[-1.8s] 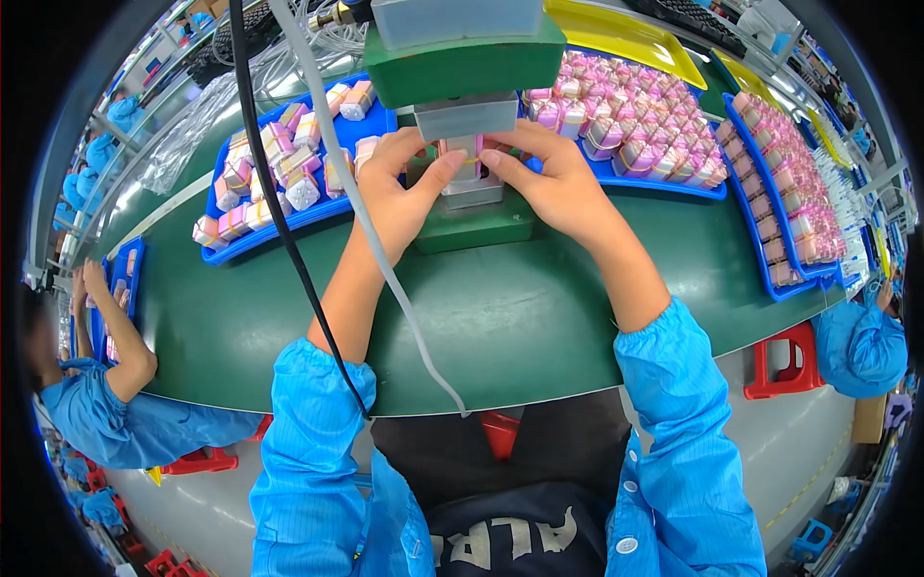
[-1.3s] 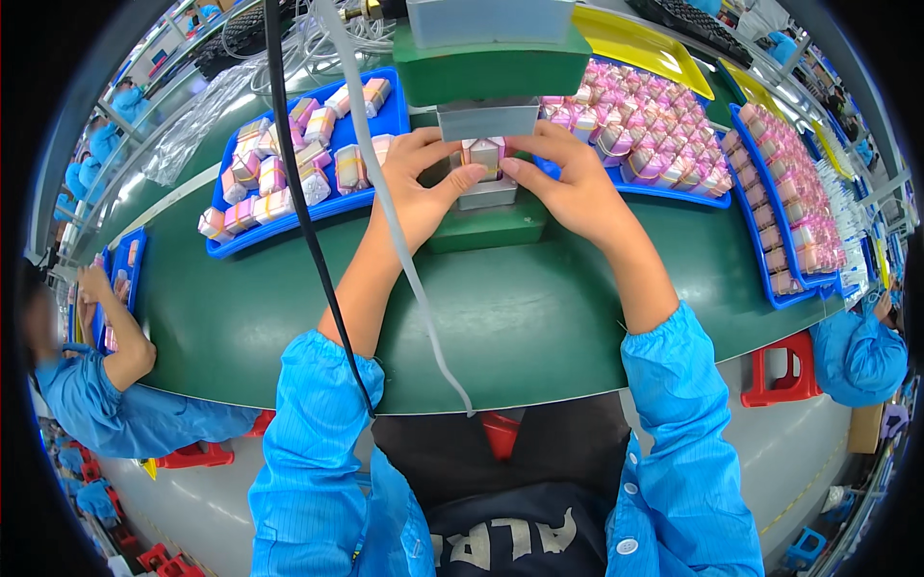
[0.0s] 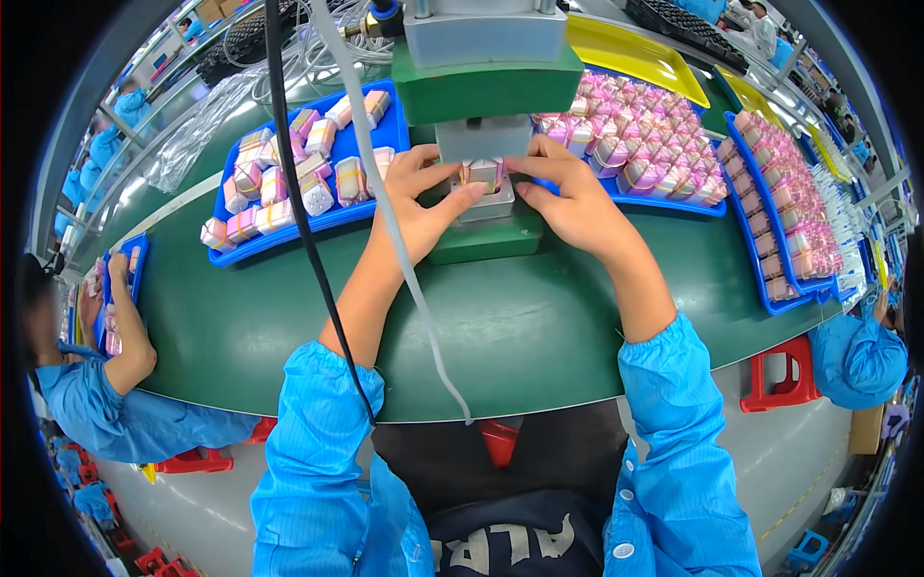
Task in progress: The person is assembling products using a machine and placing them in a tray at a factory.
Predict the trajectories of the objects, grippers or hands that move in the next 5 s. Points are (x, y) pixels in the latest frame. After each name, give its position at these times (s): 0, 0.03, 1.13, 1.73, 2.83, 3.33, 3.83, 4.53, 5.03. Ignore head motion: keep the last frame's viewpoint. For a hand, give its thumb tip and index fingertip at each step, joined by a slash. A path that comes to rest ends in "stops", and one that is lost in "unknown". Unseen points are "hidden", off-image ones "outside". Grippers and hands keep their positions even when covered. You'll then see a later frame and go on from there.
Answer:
pink and white banded bundle: (482, 176) (483, 184) (562, 283) (523, 271) hidden (286, 178) stops
left hand: (480, 195)/(473, 172) (479, 196)/(471, 172) (566, 321)/(543, 243) (519, 272)/(503, 242) (292, 186)/(255, 151) (352, 215)/(340, 179) (463, 241)/(459, 203) (483, 241)/(483, 196) (479, 236)/(483, 196)
right hand: (528, 191)/(504, 167) (528, 192)/(503, 166) (581, 330)/(554, 250) (566, 335)/(542, 250) (549, 227)/(554, 210) (552, 221)/(553, 201) (549, 223)/(550, 203) (551, 222)/(552, 203) (555, 219)/(555, 198)

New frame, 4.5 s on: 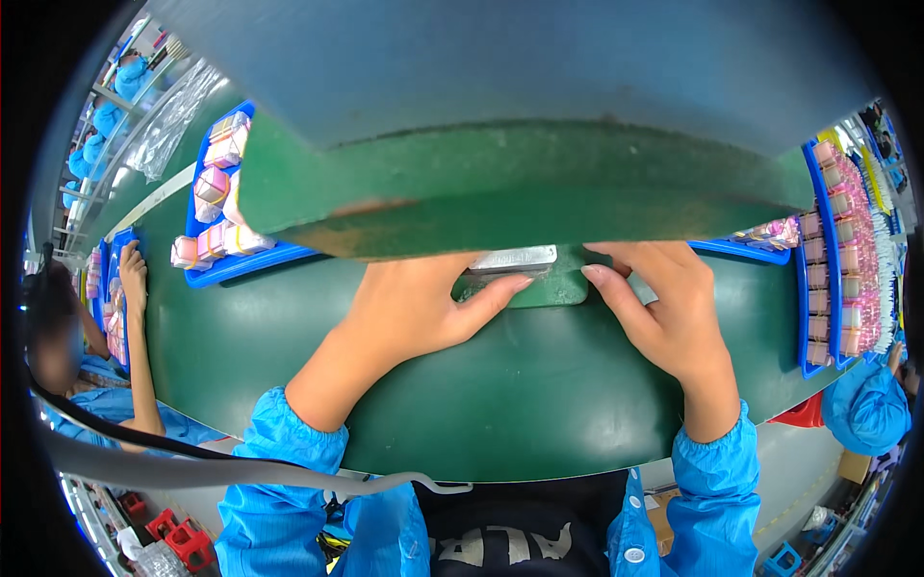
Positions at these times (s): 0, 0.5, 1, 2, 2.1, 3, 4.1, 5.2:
pink and white banded bundle: hidden hidden hidden (627, 160) (629, 160) (514, 196) (518, 202) (515, 230)
left hand: (504, 284)/(509, 225) (499, 277)/(509, 227) (503, 276)/(511, 221) (450, 205)/(443, 174) (438, 195)/(430, 164) (506, 203)/(497, 162) (506, 224)/(499, 181) (513, 233)/(509, 187)
right hand: (597, 273)/(602, 248) (602, 271)/(607, 242) (627, 241)/(635, 214) (612, 176)/(629, 132) (608, 175)/(631, 126) (509, 213)/(517, 152) (535, 228)/(528, 186) (541, 236)/(531, 189)

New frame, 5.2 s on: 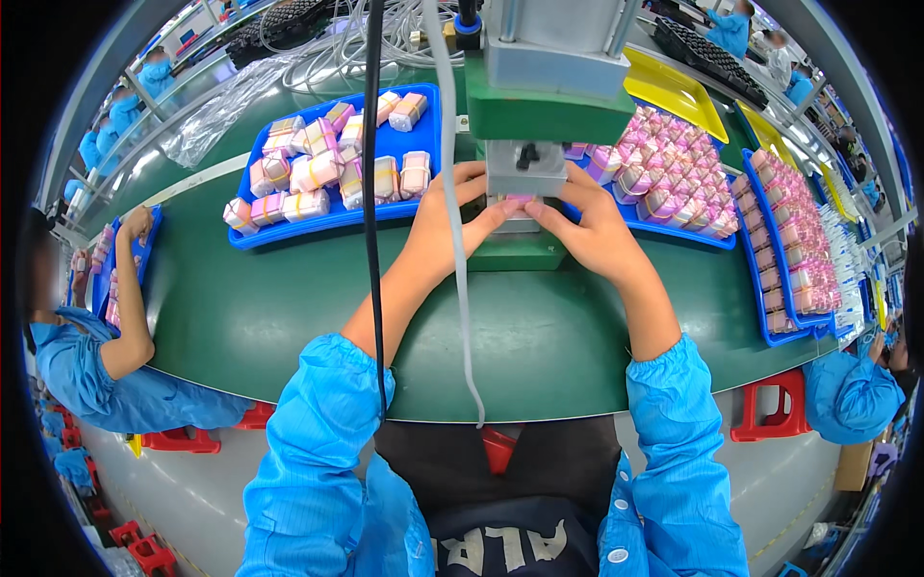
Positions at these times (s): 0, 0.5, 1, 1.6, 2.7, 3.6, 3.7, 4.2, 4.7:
pink and white banded bundle: (517, 203) (517, 201) (517, 203) (518, 189) (423, 160) (257, 179) stops
pink and white banded bundle: (657, 205) (657, 205) (657, 205) (657, 205) (634, 188) (635, 176) (631, 168) (569, 180) (515, 184)
left hand: (514, 209)/(512, 182) (508, 208)/(508, 185) (507, 209)/(503, 182) (511, 188)/(506, 174) (398, 135)/(452, 141) (338, 148)/(283, 124) (341, 145)/(289, 118) (473, 176)/(470, 139) (510, 182)/(503, 161)
right hand: (533, 211)/(526, 184) (533, 211)/(525, 183) (531, 212)/(524, 184) (527, 190)/(527, 182) (636, 203)/(636, 167) (642, 195)/(651, 152) (641, 183)/(654, 145) (567, 176)/(586, 137) (508, 203)/(511, 162)

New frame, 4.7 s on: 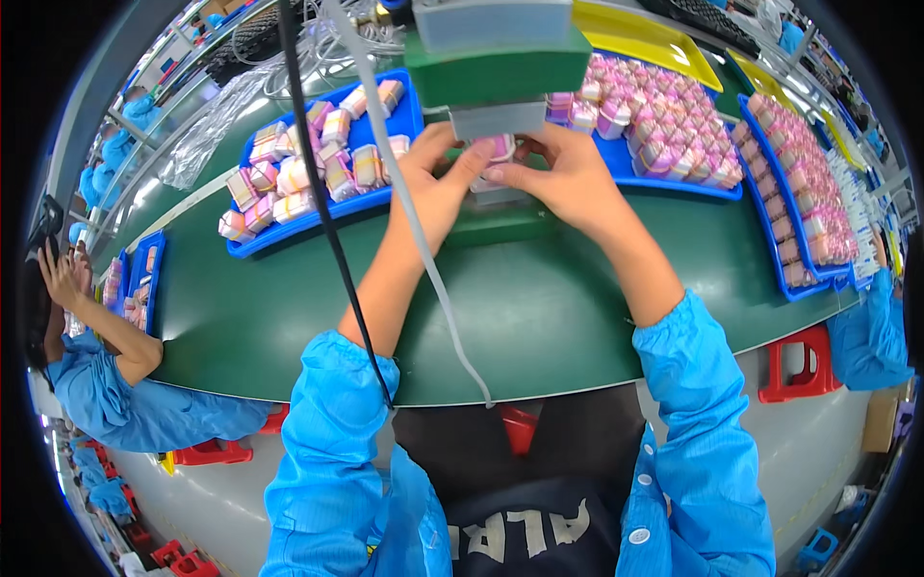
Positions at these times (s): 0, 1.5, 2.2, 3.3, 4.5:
pink and white banded bundle: (494, 151) (503, 155) (522, 155) (503, 173) (504, 173)
left hand: (493, 151)/(486, 132) (500, 178)/(479, 155) (518, 175)/(506, 149) (500, 180)/(492, 153) (502, 179)/(495, 154)
right hand: (494, 173)/(493, 132) (522, 173)/(517, 152) (547, 168)/(542, 156) (519, 174)/(511, 149) (520, 174)/(512, 149)

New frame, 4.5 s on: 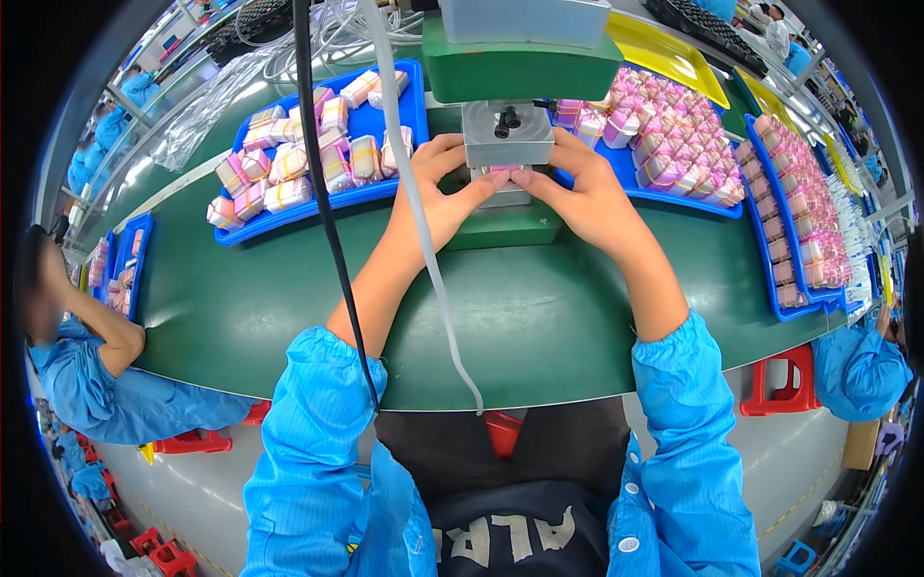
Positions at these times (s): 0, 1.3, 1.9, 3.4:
pink and white banded bundle: (504, 176) (499, 162) (484, 319) (337, 146)
left hand: (501, 182)/(495, 155) (478, 145)/(486, 148) (505, 182)/(508, 153) (350, 163)/(363, 116)
right hand: (521, 178)/(514, 151) (514, 162)/(524, 165) (531, 153)/(523, 143) (581, 149)/(587, 110)

